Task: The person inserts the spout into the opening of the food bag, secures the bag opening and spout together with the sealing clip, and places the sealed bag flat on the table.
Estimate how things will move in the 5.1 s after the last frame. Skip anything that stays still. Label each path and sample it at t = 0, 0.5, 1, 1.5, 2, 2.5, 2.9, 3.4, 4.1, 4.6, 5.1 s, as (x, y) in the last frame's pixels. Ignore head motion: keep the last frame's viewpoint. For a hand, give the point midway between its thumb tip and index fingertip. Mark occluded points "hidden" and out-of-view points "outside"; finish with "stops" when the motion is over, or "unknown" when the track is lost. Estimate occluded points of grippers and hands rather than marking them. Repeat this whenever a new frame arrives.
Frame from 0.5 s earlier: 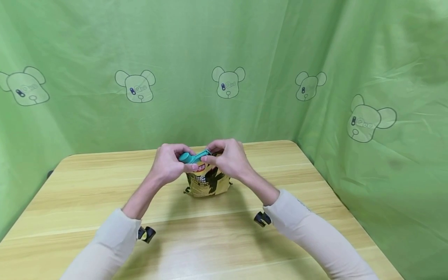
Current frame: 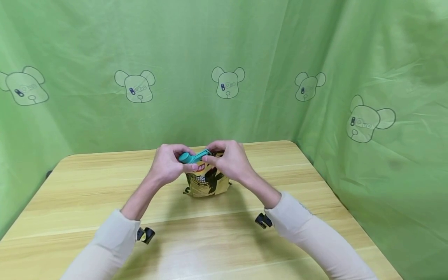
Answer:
yellow and black snack bag: (209, 174) (208, 174) (208, 174) (209, 173) (210, 172) (209, 171) (209, 170) (209, 171) (208, 170) (203, 174) (203, 183)
teal sealing clip with spout: (190, 158) (190, 158) (190, 158) (190, 158) (189, 157) (188, 156) (188, 156) (188, 157) (186, 151) (181, 147) (181, 158)
left hand: (208, 162) (208, 162) (208, 161) (208, 161) (204, 160) (200, 164) (198, 170) (199, 174) (197, 172) (193, 174) (193, 182)
right hand: (215, 156) (214, 155) (213, 155) (219, 154) (237, 152) (244, 161) (242, 163) (241, 167) (240, 169) (236, 171) (234, 176)

